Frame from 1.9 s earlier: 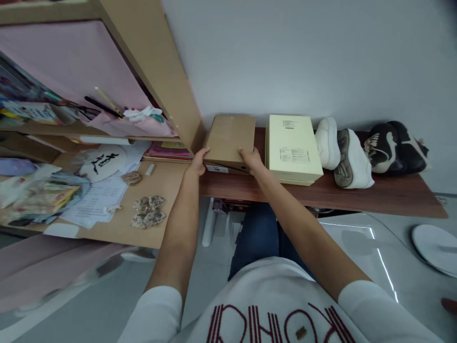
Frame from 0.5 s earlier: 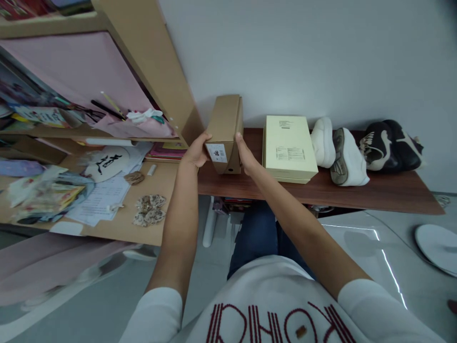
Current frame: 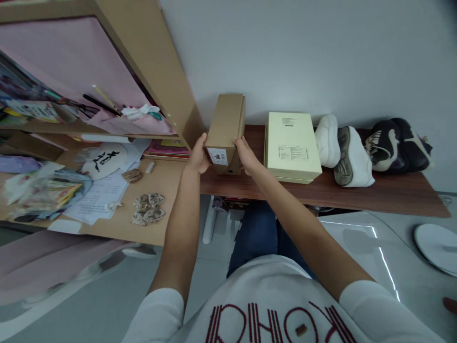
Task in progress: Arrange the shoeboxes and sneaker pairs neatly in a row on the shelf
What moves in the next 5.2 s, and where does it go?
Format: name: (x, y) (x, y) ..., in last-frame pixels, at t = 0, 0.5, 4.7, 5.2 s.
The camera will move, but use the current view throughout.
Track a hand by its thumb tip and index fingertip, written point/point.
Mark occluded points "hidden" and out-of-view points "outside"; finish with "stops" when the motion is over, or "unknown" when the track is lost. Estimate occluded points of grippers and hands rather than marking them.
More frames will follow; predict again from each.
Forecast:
brown cardboard shoebox: (226, 133) (237, 132) (225, 137) (225, 137)
pale yellow shoebox: (292, 146) (292, 146) (283, 134) (290, 135)
left hand: (207, 136)/(218, 139) (218, 153)/(220, 157) (283, 140)/(267, 127) unknown

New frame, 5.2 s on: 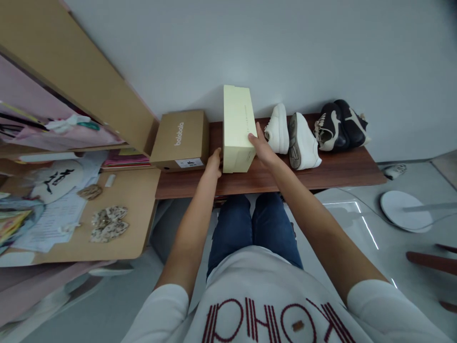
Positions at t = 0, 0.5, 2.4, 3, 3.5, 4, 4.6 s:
pale yellow shoebox: (239, 129) (237, 122) (229, 135) stops
white sneaker: (278, 130) (278, 130) (278, 130) (278, 129) (280, 127) (273, 122) (267, 129)
white sneaker: (303, 143) (303, 143) (303, 143) (305, 143) (306, 139) (300, 131) (290, 130)
right hand: (246, 131)/(249, 120) (265, 124)/(254, 125) (299, 126)/(292, 124) (308, 151)/(310, 147) (302, 162)/(302, 153) (298, 157)/(305, 150) (287, 156)/(286, 149)

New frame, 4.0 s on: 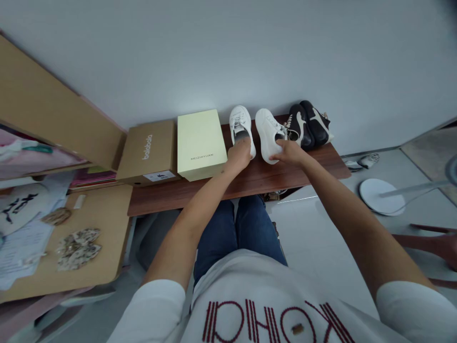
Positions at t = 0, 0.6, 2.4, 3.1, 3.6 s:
white sneaker: (241, 129) (237, 135) (237, 139) stops
black sneaker with cream stripe: (298, 126) (298, 126) (298, 125) (295, 126) (288, 126)
left hand: (251, 159)/(251, 147) (251, 158)/(250, 149) (301, 149)/(294, 143) (300, 149)/(302, 144) (297, 147)/(300, 143)
right hand: (269, 160)/(275, 152) (261, 160)/(259, 153) unknown

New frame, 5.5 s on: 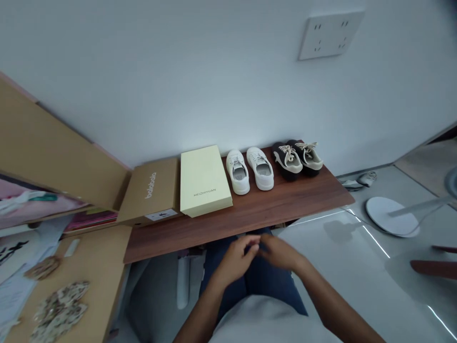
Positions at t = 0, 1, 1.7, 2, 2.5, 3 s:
white sneaker: (238, 171) (252, 170) stops
left hand: (255, 248)/(260, 238) (251, 194)/(242, 183) (207, 217)/(193, 205) (204, 222)/(193, 208) (197, 214)/(190, 206) unknown
right hand: (258, 241)/(253, 238) (301, 192)/(303, 188) (231, 193)/(229, 189) (245, 188)/(238, 186) (225, 190)/(233, 180) (168, 201)/(175, 198)

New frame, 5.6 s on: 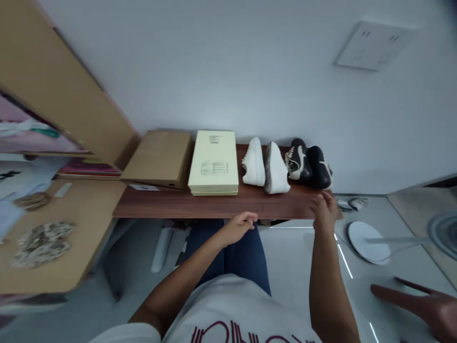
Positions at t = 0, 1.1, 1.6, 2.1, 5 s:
brown cardboard shoebox: (159, 160) (149, 162) (159, 161) (159, 161) (151, 156)
left hand: (255, 224)/(257, 222) (121, 171)/(120, 168) unknown
right hand: (318, 195)/(320, 194) (159, 175)/(185, 162) (164, 165)/(193, 160) (168, 169)/(185, 164) unknown

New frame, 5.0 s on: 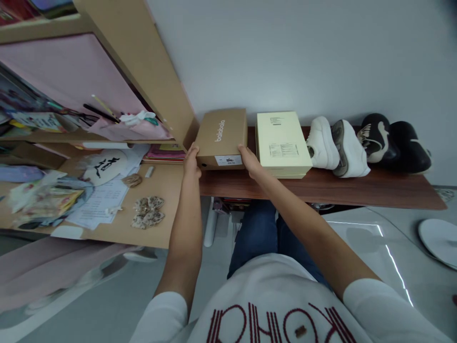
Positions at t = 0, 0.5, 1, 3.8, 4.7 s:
pale yellow shoebox: (282, 144) (282, 144) (282, 144) (280, 134) (276, 138)
left hand: (199, 146)/(195, 140) (201, 147)/(195, 142) (198, 141)/(190, 135) (261, 152)/(262, 158) (262, 151)/(251, 147)

